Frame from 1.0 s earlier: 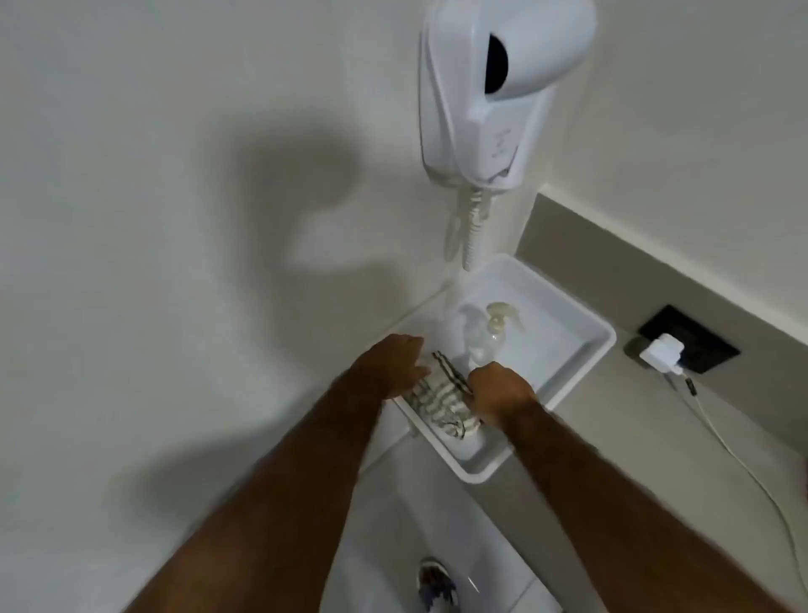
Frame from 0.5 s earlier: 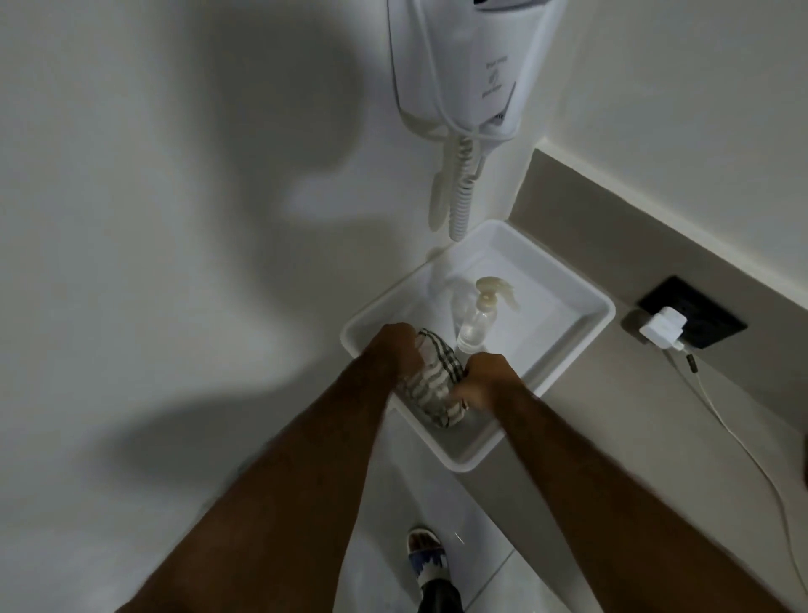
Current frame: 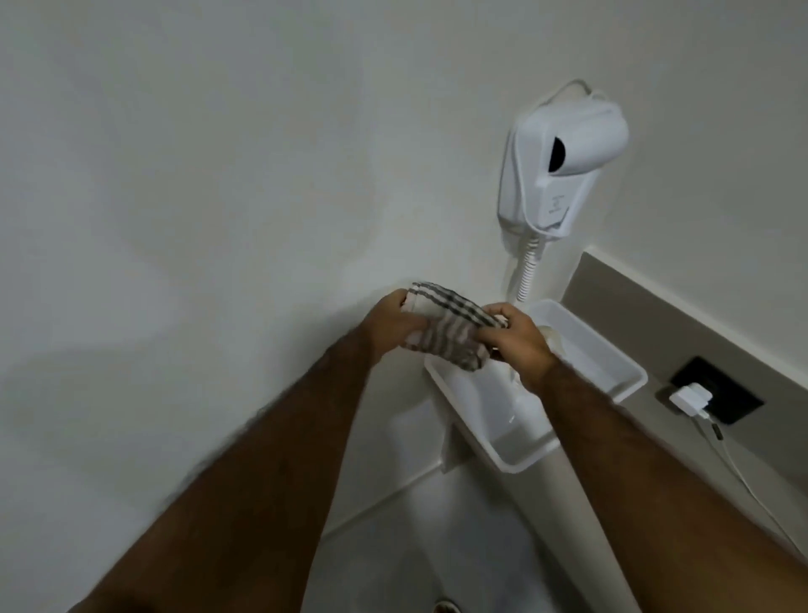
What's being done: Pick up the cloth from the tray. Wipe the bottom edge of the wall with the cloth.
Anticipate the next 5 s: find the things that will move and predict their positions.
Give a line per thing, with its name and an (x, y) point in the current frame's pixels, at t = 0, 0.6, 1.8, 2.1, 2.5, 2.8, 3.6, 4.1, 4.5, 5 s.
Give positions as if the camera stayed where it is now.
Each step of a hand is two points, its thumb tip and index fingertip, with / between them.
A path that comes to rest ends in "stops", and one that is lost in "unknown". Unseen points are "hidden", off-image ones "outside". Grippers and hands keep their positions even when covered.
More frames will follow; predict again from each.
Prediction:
black and white checkered cloth: (449, 325) (231, 385) (284, 576) (287, 597) (276, 589) (259, 588) (276, 574) (315, 548) (247, 589) (313, 548)
left hand: (430, 327)/(425, 310) (210, 402)/(212, 381) (279, 584)/(277, 575) (283, 597)/(280, 598) (270, 591)/(266, 596) (249, 591)/(247, 596) (263, 578)/(262, 578) (305, 552)/(307, 555) (238, 592)/(232, 592) (309, 549)/(306, 547)
right hand: (473, 337)/(477, 321) (260, 371)/(257, 359) (293, 566)/(294, 554) (280, 545)/(263, 542) (262, 532)/(248, 529) stops

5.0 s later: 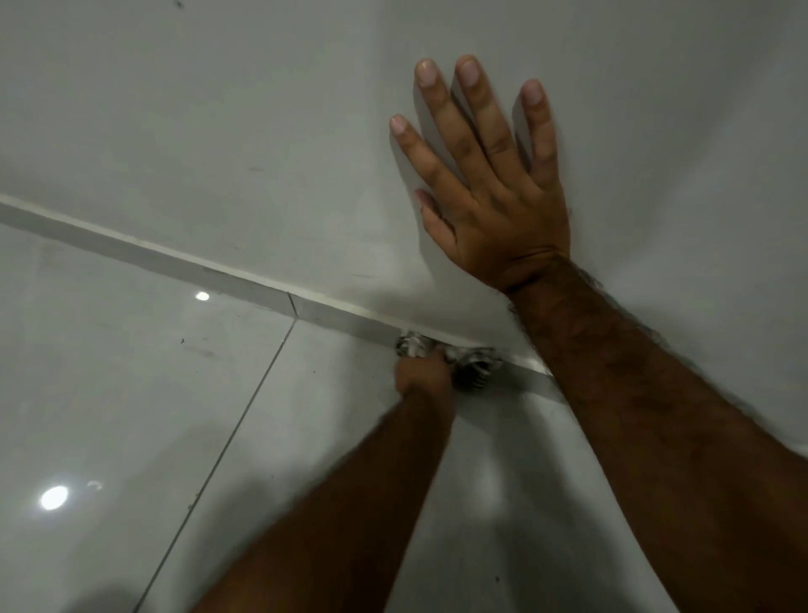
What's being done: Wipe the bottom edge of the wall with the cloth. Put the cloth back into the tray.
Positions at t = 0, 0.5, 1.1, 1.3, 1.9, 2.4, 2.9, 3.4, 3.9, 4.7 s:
black and white checkered cloth: (451, 359) (493, 372) (321, 328) (357, 343) (471, 364) (390, 337) (394, 269) outside hidden hidden
left hand: (444, 353)/(439, 346) (481, 364)/(480, 359) (318, 325)/(311, 320) (352, 340)/(350, 332) (456, 363)/(451, 360) (377, 327)/(372, 332) (377, 272)/(377, 262) outside unknown
right hand: (447, 166)/(432, 95) (474, 191)/(452, 144) (474, 198)/(449, 147) (476, 201)/(449, 148) (479, 193)/(452, 145) (475, 202)/(443, 151) (458, 243)/(430, 288) outside unknown

